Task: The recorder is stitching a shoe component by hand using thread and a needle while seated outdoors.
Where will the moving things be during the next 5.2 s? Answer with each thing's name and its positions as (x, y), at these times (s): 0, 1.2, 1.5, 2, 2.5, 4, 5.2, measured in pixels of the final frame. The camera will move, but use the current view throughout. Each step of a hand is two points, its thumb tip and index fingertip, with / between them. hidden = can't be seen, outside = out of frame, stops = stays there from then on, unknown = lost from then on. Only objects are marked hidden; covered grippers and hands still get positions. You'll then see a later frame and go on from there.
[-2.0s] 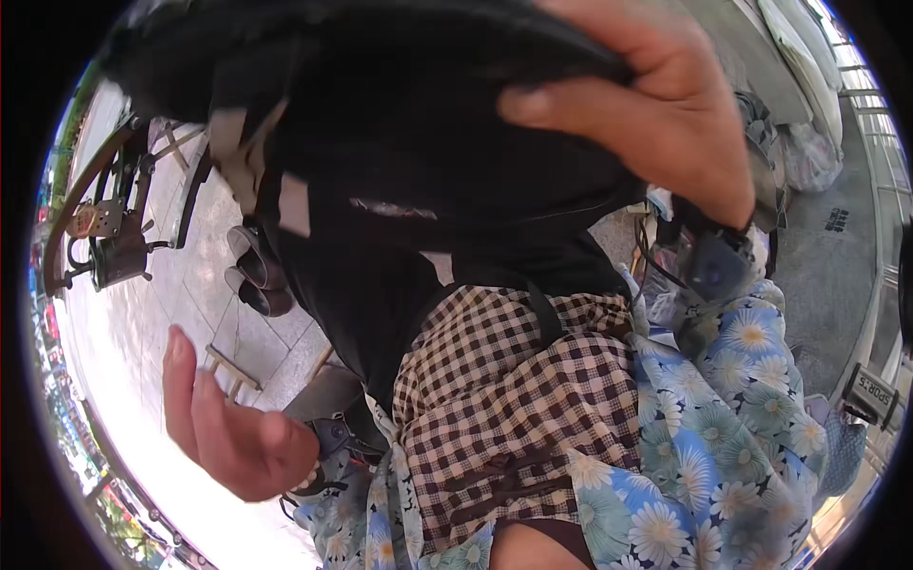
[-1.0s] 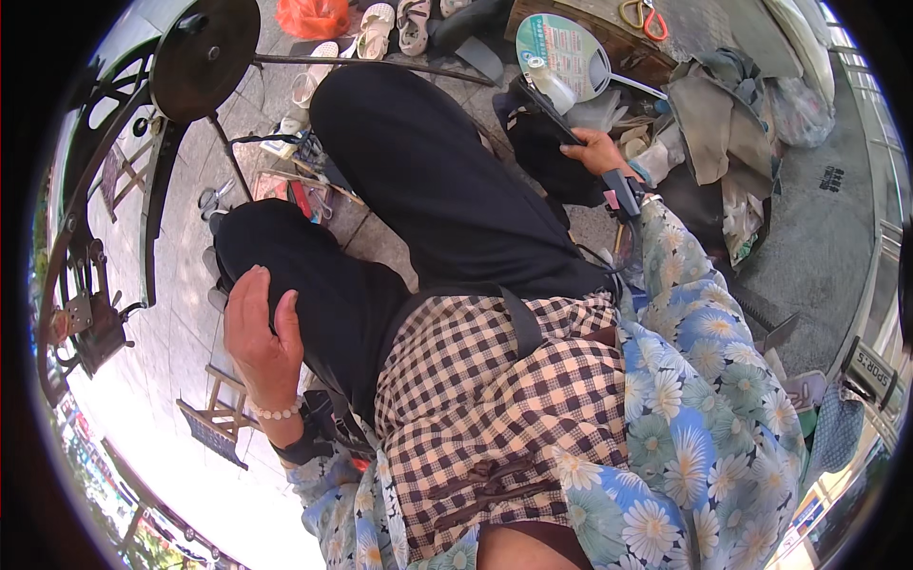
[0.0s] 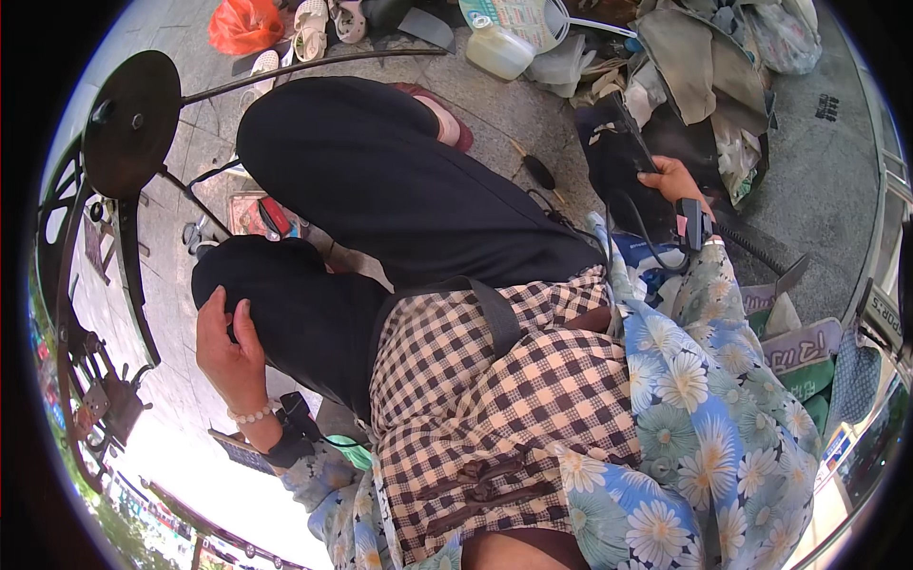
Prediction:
black thread wound on a wooden stick: (539, 172) (539, 172) (541, 180) (532, 172) (546, 29) (278, 82) outside
left hand: (239, 305)/(222, 290) (220, 300)/(194, 285) (232, 318)/(203, 299) (223, 343)/(198, 331) (286, 220)/(257, 179) (293, 164)/(316, 179) (302, 184)/(313, 187)
right hand: (640, 176)/(634, 168) (647, 168)/(655, 168) (554, 192)/(544, 176) (534, 190)/(525, 169) (555, 21)/outside (348, 25)/outside outside

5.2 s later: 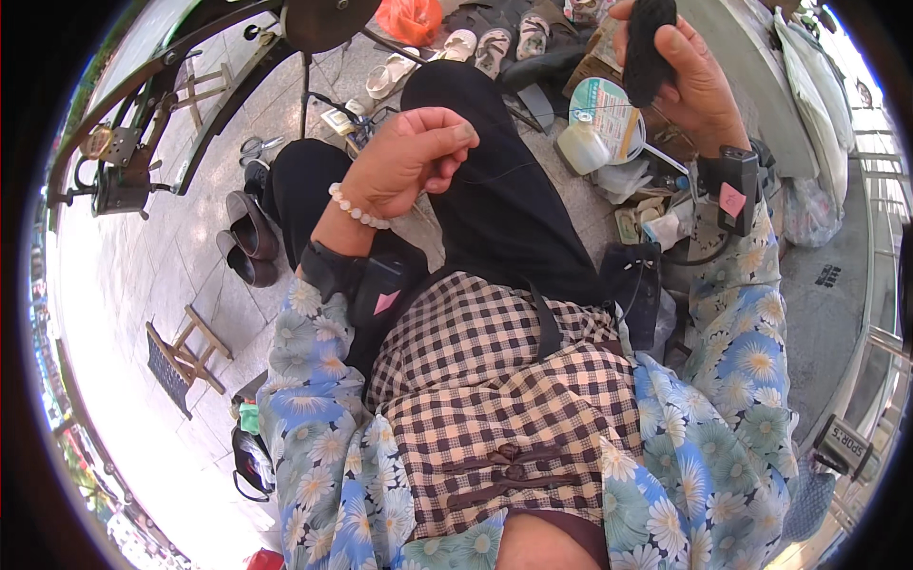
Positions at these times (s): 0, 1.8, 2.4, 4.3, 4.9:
black thread wound on a wooden stick: (649, 50) (637, 80) (586, 137) (639, 79) (611, 219)
left hand: (467, 128)/(469, 138) (468, 168)/(467, 175) (439, 153)/(442, 161) (468, 136)/(458, 128) (301, 147)/(294, 136)
right hand: (674, 41)/(623, 16) (627, 107)/(616, 64) (598, 140)/(574, 116) (642, 80)/(632, 72) (608, 211)/(620, 212)

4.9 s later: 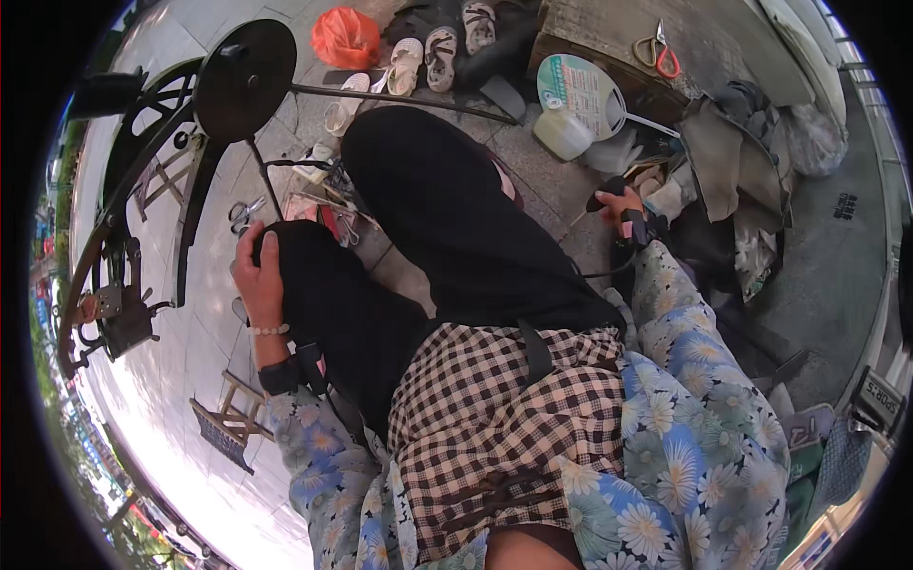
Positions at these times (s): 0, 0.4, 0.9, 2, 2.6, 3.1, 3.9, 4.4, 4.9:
black thread wound on a wooden stick: (606, 192) (592, 179) hidden hidden hidden hidden hidden hidden hidden
left hand: (269, 235)/(261, 223) (244, 263)/(245, 249) (253, 261)/(249, 253) outside outside outside outside outside outside
right hand: (600, 189)/(614, 185) (587, 184)/(597, 173) (572, 162)/(573, 153) (299, 143)/(295, 140) (301, 137)/(295, 134) (300, 138)/(295, 134) (299, 135)/(295, 132) (298, 135)/(293, 131) (299, 125)/(291, 122)

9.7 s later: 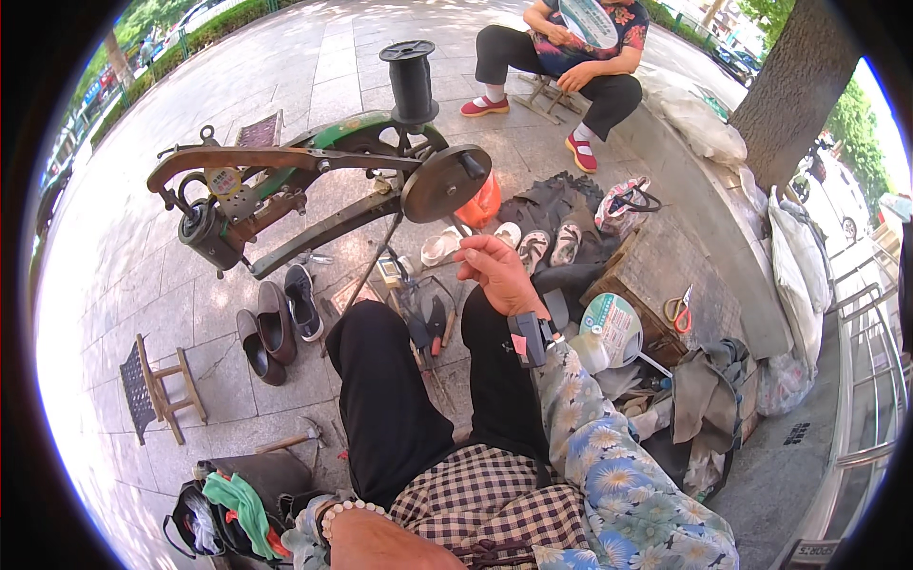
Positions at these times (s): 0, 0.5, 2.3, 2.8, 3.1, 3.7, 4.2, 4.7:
right hand: (471, 252)/(464, 243) (470, 252)/(465, 244) (496, 245)/(489, 235) (515, 236)/(506, 227) (494, 253)/(486, 242) (514, 237)/(504, 227) (516, 246)/(506, 236) (516, 246)/(506, 236)

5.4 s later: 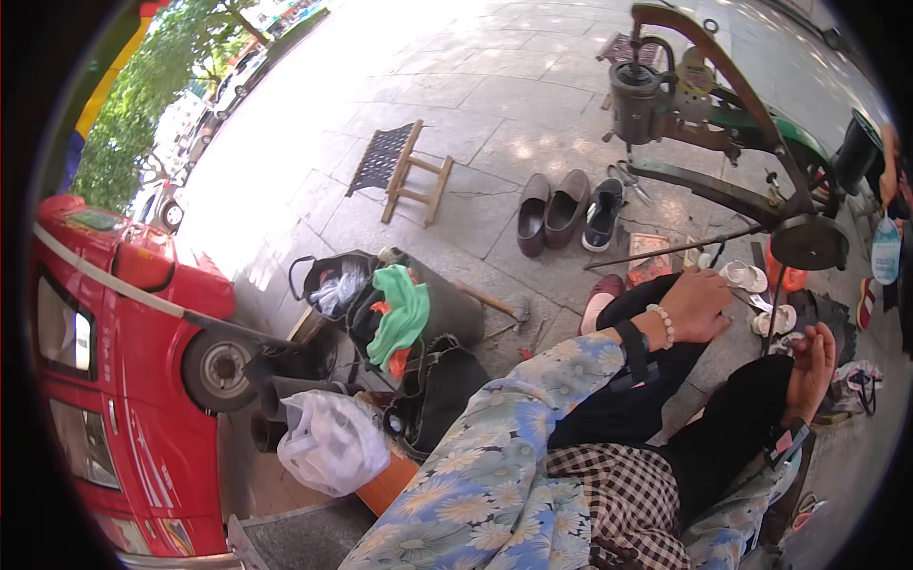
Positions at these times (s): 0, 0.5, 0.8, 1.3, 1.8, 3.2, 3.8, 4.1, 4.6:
right hand: (823, 341)/(822, 325) (815, 341)/(816, 328) (814, 340)/(815, 326) (816, 339)/(815, 326) (815, 340)/(816, 327) (828, 342)/(813, 345) (824, 341)/(814, 334) (816, 340)/(810, 337) (814, 343)/(808, 340)

